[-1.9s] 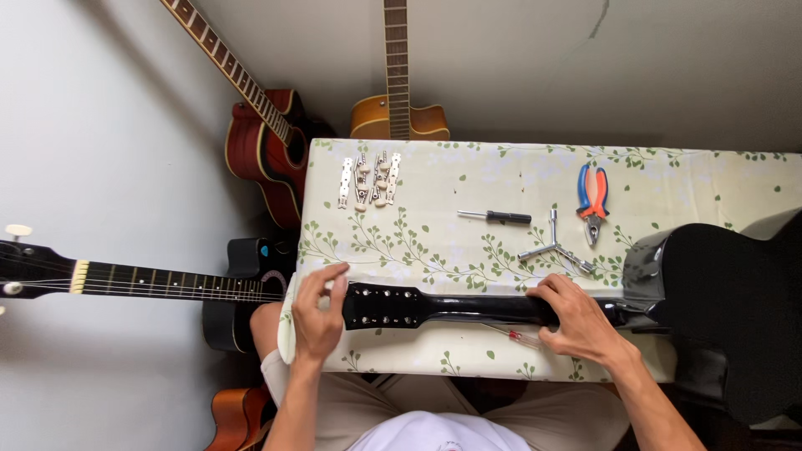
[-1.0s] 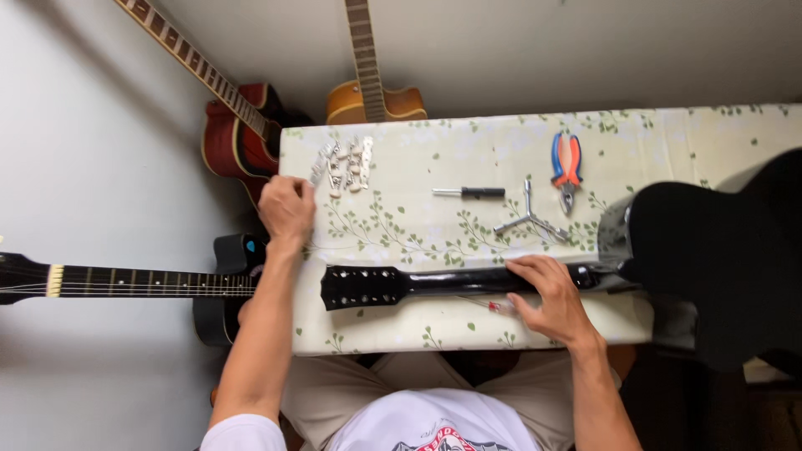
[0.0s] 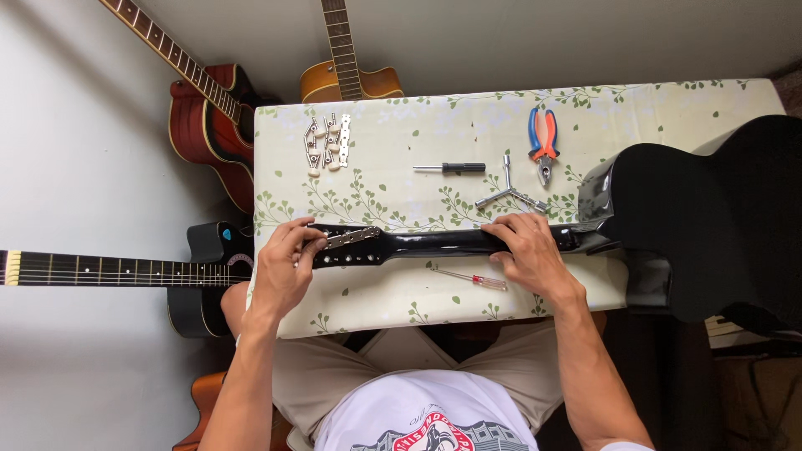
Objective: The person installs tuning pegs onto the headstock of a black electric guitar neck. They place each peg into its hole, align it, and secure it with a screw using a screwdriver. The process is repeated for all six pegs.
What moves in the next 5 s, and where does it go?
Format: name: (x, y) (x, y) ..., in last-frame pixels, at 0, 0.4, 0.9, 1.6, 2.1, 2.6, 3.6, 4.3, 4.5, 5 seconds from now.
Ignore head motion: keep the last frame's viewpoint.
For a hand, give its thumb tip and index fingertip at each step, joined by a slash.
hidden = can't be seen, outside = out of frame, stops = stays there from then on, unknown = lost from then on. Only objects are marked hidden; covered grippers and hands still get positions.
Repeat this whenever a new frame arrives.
metal tuner mounting plate: (350, 238) (353, 230) (353, 232) (350, 218) (349, 238) (351, 240) (397, 231) stops
small screwdriver with clear red handle: (475, 279) (475, 279) (475, 279) (475, 279) (449, 279) (452, 279) hidden (416, 291) (414, 288) (417, 279)
left hand: (323, 241)/(324, 239) (320, 227)/(324, 227) (321, 232)/(323, 231) (319, 217)/(322, 218) (321, 241)/(324, 241) (323, 243)/(325, 246) (420, 310)/(424, 312) (399, 283)/(407, 281) (403, 284)/(411, 280) (410, 278)/(417, 279)
right hand: (490, 258)/(484, 232) (452, 267)/(451, 266) (446, 265)/(441, 267) (422, 260)/(415, 261) (439, 274)/(433, 271) (454, 276)/(451, 278) (427, 310)/(424, 304) (432, 300)/(419, 292) (427, 300)/(414, 288) (427, 292)/(415, 272)

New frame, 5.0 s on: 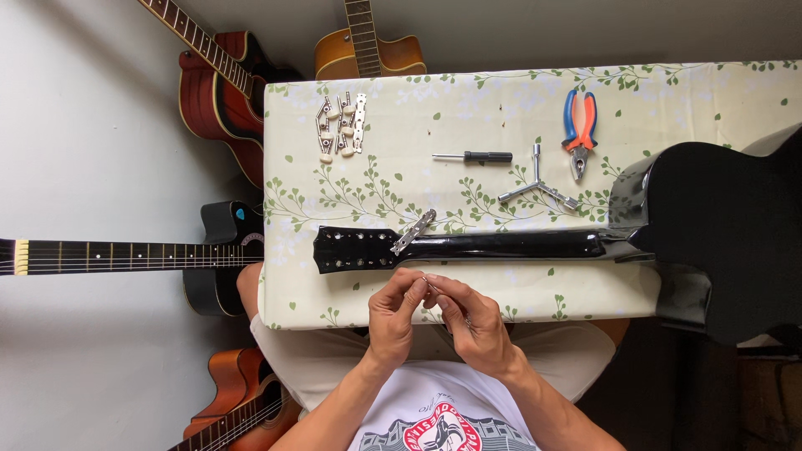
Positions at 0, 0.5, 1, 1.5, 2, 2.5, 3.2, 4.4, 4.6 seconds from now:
metal tuner mounting plate: (414, 232) (414, 232) (374, 251) (324, 272) (304, 269) (302, 270) hidden (319, 274) (312, 272)
small screwdriver with clear red handle: (431, 286) hidden hidden hidden hidden hidden hidden (302, 267) (316, 265)
left hand: (424, 284)/(431, 286) (410, 261)/(410, 253) (353, 261)/(350, 253) (321, 274)/(316, 260) (316, 275)/(310, 261) stops
right hand: (441, 302)/(429, 280) (454, 286)/(438, 273) (462, 283)/(445, 274) (358, 269)/(338, 275) (328, 265)/(326, 271) (328, 267)/(329, 271) (322, 261)/(325, 261) (297, 264)/(297, 266) (308, 275)/(314, 263)

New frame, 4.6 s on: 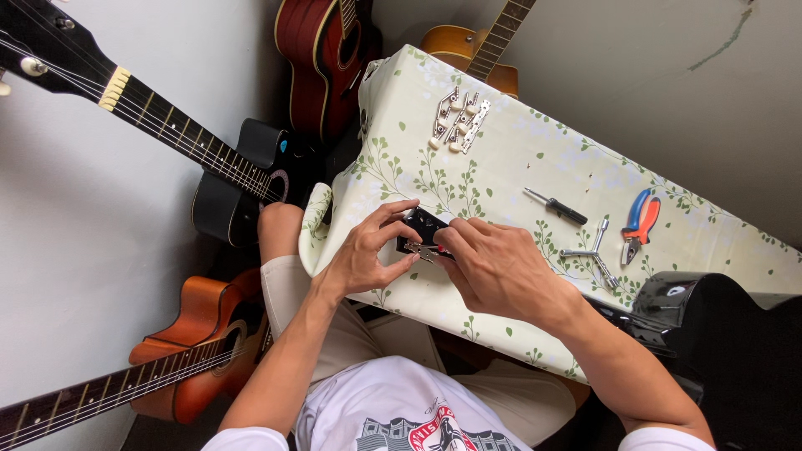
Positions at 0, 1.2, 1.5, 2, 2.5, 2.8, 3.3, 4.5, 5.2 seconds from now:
black guitar: (689, 348) (689, 348) (689, 348) (691, 343) (717, 346) (707, 346) (707, 348) (679, 341) (679, 341)
metal tuner mounting plate: (424, 253) (433, 256) (432, 257) (436, 257) (455, 243) (443, 252) (442, 257) stops
small screwdriver with clear red handle: (441, 251) (449, 251) (457, 249) (483, 282) (502, 304) (498, 305) (490, 301) (544, 322) (552, 332)
left hand: (418, 259)/(418, 244) (420, 257)/(422, 242) (424, 258)/(425, 242) (418, 229)/(407, 209) (436, 212)/(427, 189) (424, 223)/(416, 200) (423, 229)/(416, 206) (510, 297)/(503, 292) (515, 307)/(513, 306)
right hand: (440, 258)/(448, 249) (463, 260)/(472, 256) (460, 246)/(482, 260) (518, 313)/(520, 291) (495, 287)/(494, 289) (486, 289)/(492, 288) (489, 290)/(489, 291) (533, 320)/(529, 318) (562, 342)/(545, 324)

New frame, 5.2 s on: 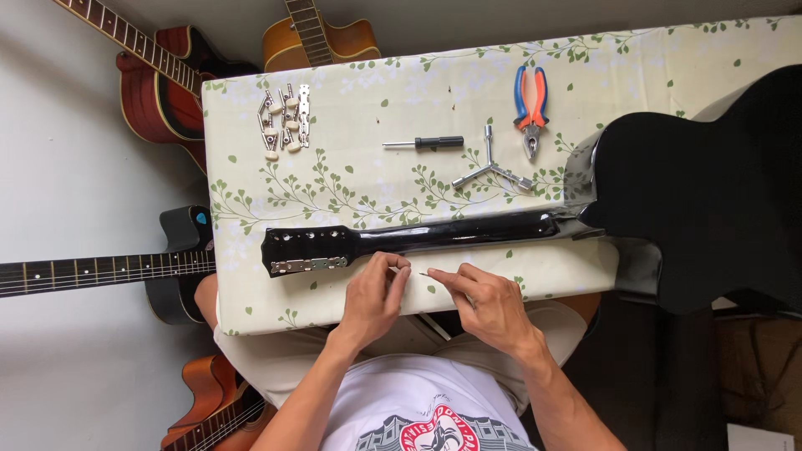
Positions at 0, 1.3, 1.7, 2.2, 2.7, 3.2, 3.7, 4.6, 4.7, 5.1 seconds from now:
small screwdriver with clear red handle: (441, 279) (412, 299) (399, 299) (380, 300) hidden hidden hidden hidden hidden hidden
left hand: (404, 270)/(404, 270) (392, 287)/(390, 289) (374, 287)/(370, 290) (364, 292)/(368, 301) (329, 271)/(325, 264) (324, 260)/(322, 252) (323, 262)/(323, 252) (304, 268)/(292, 254) stops
right hand: (456, 283)/(430, 275) (436, 305)/(407, 302) (419, 303)/(396, 302) (401, 308)/(372, 299) (395, 291)/(375, 281) (384, 262)/(364, 261) (368, 256)/(350, 256) (404, 239)/(386, 235) stops

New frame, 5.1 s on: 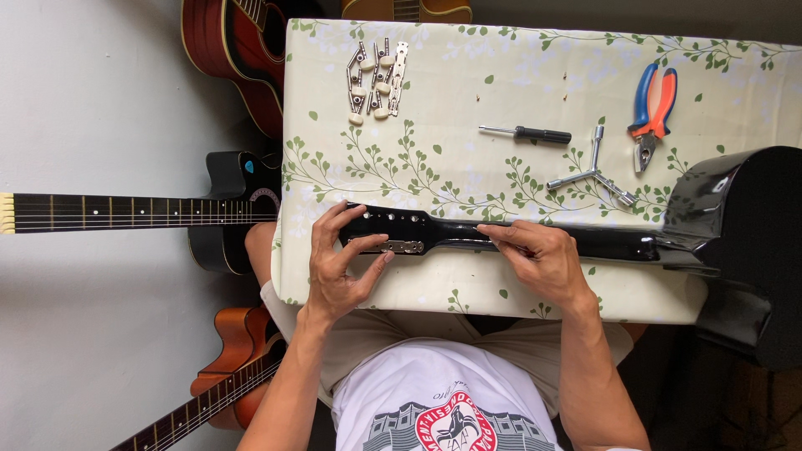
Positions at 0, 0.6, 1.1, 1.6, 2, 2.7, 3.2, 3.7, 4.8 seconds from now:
metal tuner mounting plate: (390, 246) (390, 247) (390, 246) (389, 245) (389, 246) (376, 252) (370, 255) (367, 255) (389, 252)
small screwdriver with clear red handle: hidden hidden hidden hidden hidden (398, 249) (400, 248) hidden (406, 265)
right hand: (497, 238)/(481, 231) (496, 238)/(481, 231) (497, 237)/(482, 230) (497, 238)/(482, 231) (487, 240)/(467, 236) (425, 254)/(414, 260) (432, 262)/(424, 253) (423, 256)/(424, 249) (404, 269)/(421, 266)

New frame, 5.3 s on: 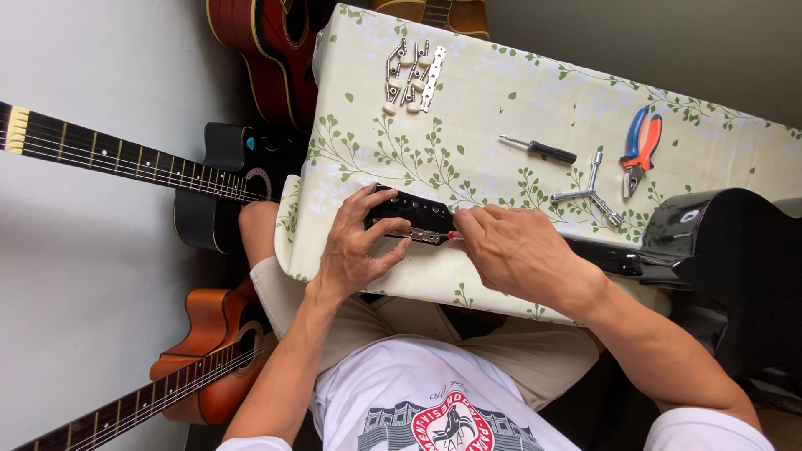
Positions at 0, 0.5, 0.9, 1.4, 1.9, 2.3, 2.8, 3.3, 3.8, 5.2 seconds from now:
black guitar: (698, 272) (698, 272) (698, 272) (698, 272) (698, 272) (698, 272) (698, 272) (698, 266) (699, 266) (746, 275)
metal tuner mounting plate: (415, 234) (414, 234) (412, 233) (412, 233) (418, 221) (417, 221) (408, 218) (407, 219) (408, 219) (429, 206)
small screwdriver with clear red handle: (452, 234) (452, 237) (450, 231) (451, 243) (452, 226) (457, 224) (449, 229) (445, 227) (451, 223) (493, 248)
left hand: (408, 238)/(407, 225) (406, 238)/(406, 225) (405, 236)/(405, 224) (406, 237)/(407, 224) (411, 225)/(413, 211) (421, 225)/(418, 208) (422, 233)/(351, 190) (421, 228)/(367, 190) (419, 227)/(366, 190) (422, 221)/(384, 167)
right hand: (461, 240)/(475, 236) (461, 243)/(473, 240) (451, 235)/(472, 233) (454, 252)/(465, 250) (459, 238)/(468, 236) (466, 231)/(476, 227) (453, 236)/(463, 233) (469, 245)/(466, 239) (474, 227)/(470, 227) (486, 238)/(496, 242)

